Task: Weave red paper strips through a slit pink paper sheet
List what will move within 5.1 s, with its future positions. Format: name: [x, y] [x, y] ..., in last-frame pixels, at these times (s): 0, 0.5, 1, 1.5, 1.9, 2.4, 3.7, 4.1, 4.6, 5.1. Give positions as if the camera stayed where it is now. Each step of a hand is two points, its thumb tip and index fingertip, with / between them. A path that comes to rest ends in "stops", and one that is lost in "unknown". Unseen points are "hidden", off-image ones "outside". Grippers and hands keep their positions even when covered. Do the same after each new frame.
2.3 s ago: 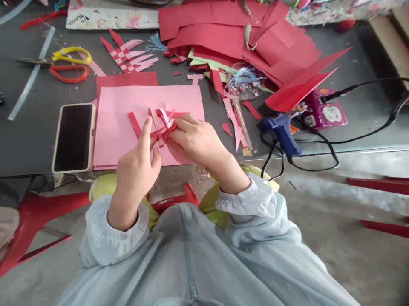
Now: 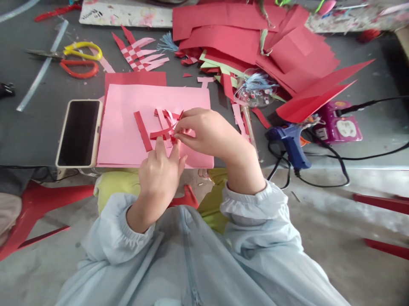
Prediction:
left hand: [180, 156]/[175, 142] [169, 154]/[169, 143] [159, 153]/[164, 142] [165, 156]/[175, 136] [165, 158]/[178, 142] [165, 158]/[179, 137] [158, 152]/[163, 142] [152, 138]/[157, 128] [155, 136]/[157, 128] [162, 136]/[163, 131]
right hand: [179, 132]/[177, 140] [179, 133]/[177, 138] [179, 137]/[177, 141] [190, 133]/[182, 135] [193, 129]/[184, 132] [194, 129]/[185, 130] [190, 133]/[175, 139] [191, 127]/[179, 138] stops

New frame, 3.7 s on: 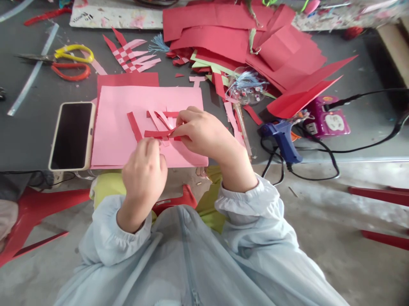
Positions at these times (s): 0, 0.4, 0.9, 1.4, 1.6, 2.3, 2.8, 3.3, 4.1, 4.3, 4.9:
slit pink paper sheet: [162, 127] [161, 125] [160, 124] [160, 124] [159, 122] [161, 123] [162, 123] [162, 122] [161, 119] stops
red paper strip: [163, 133] [163, 133] [161, 129] [163, 126] [162, 125] [162, 125] [161, 123] [163, 122] [159, 119] stops
left hand: [152, 153]/[157, 142] [146, 139]/[151, 129] [149, 137]/[151, 129] [156, 137]/[156, 131] [162, 142]/[169, 138] [152, 146]/[163, 145] [151, 147]/[164, 133] [170, 145]/[172, 132] [180, 141]/[174, 126] [179, 141]/[170, 125] [174, 140]/[167, 121]
right hand: [184, 133]/[169, 139] [184, 127]/[173, 138] [183, 125]/[171, 137] [185, 126]/[171, 136] [184, 125]/[173, 134] [186, 122]/[173, 131] [186, 122]/[173, 130] [183, 122]/[172, 128] [186, 112]/[176, 119] [188, 114]/[176, 119] [182, 119]/[176, 121]

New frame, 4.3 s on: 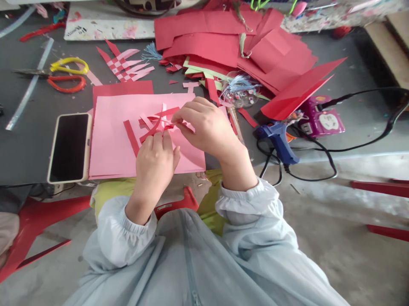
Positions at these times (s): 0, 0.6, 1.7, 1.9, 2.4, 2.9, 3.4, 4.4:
red paper strip: [155, 128] [155, 129] [157, 130] [156, 130] [154, 135] [154, 135] [158, 135] [158, 136]
left hand: [176, 147]/[167, 132] [171, 147]/[164, 128] [176, 150]/[170, 132] [178, 151]/[173, 136] [168, 155]/[170, 144] [174, 157]/[174, 145] [173, 160]/[174, 147] [173, 162]/[173, 147]
right hand: [184, 121]/[173, 127] [178, 126]/[172, 128] [178, 110]/[167, 117] [175, 117]/[166, 122] [178, 124]/[168, 124] [174, 127]/[166, 126] [179, 130]/[174, 131] [181, 128]/[177, 132]

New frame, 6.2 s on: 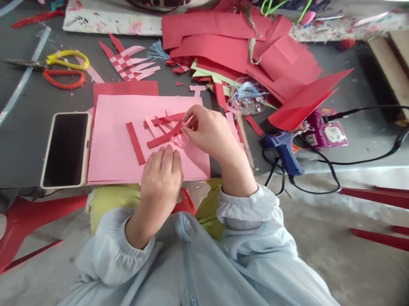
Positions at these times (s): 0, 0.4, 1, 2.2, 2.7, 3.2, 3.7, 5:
red paper strip: [167, 136] [169, 134] [171, 132] [145, 127] [144, 128] [144, 128] [149, 122] [167, 134]
left hand: [177, 167]/[178, 152] [178, 167]/[178, 152] [171, 157]/[172, 140] [168, 157]/[164, 137] [164, 158]/[164, 137] [164, 158]/[163, 138] [163, 159]/[162, 141] [157, 161]/[166, 154]
right hand: [189, 129]/[183, 124] [192, 128]/[189, 123] [186, 137]/[196, 142] [180, 142]/[186, 147] [179, 149]/[182, 152] [177, 139]/[179, 146] [171, 150]/[168, 143] [184, 125]/[186, 129]

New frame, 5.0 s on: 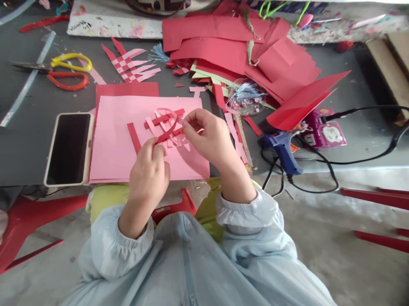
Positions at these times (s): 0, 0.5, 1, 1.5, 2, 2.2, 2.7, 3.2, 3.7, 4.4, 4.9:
left hand: [158, 160]/[166, 153] [140, 162]/[149, 142] [148, 159]/[161, 143] [173, 155]/[177, 136] [177, 153]/[174, 139] [178, 154]/[174, 138] [162, 159]/[169, 151] [155, 160]/[169, 156] [155, 160]/[169, 153] [160, 156]/[173, 145] [162, 159]/[175, 147]
right hand: [183, 124]/[186, 129] [186, 124]/[188, 128] [186, 123]/[188, 128] [183, 127]/[186, 129] [185, 127]/[186, 129] [187, 127]/[186, 129] [187, 128]/[185, 130] [187, 131]/[183, 132] [179, 138]/[175, 142] [178, 143]/[176, 147] [192, 124]/[191, 129]

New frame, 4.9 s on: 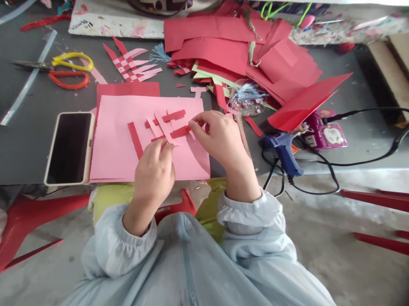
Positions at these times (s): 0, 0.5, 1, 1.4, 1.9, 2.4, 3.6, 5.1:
slit pink paper sheet: [162, 130] [161, 129] [162, 128] [162, 130] [162, 128] [163, 129] [163, 131] [157, 137]
red paper strip: [172, 135] [171, 135] [171, 134] [169, 134] [172, 133] [170, 135] [165, 140] [161, 142]
left hand: [163, 159]/[175, 147] [163, 159]/[173, 147] [163, 158]/[171, 146] [172, 155]/[176, 141] [162, 156]/[172, 149] [150, 119]/[156, 113] [154, 112]/[162, 111] [149, 119]/[158, 122]
right hand: [193, 124]/[193, 129] [190, 135]/[190, 140] [186, 144]/[187, 148] [179, 131]/[180, 139] [190, 120]/[183, 127] [183, 127]/[182, 125] [179, 135]/[176, 132] [169, 129]/[158, 123]

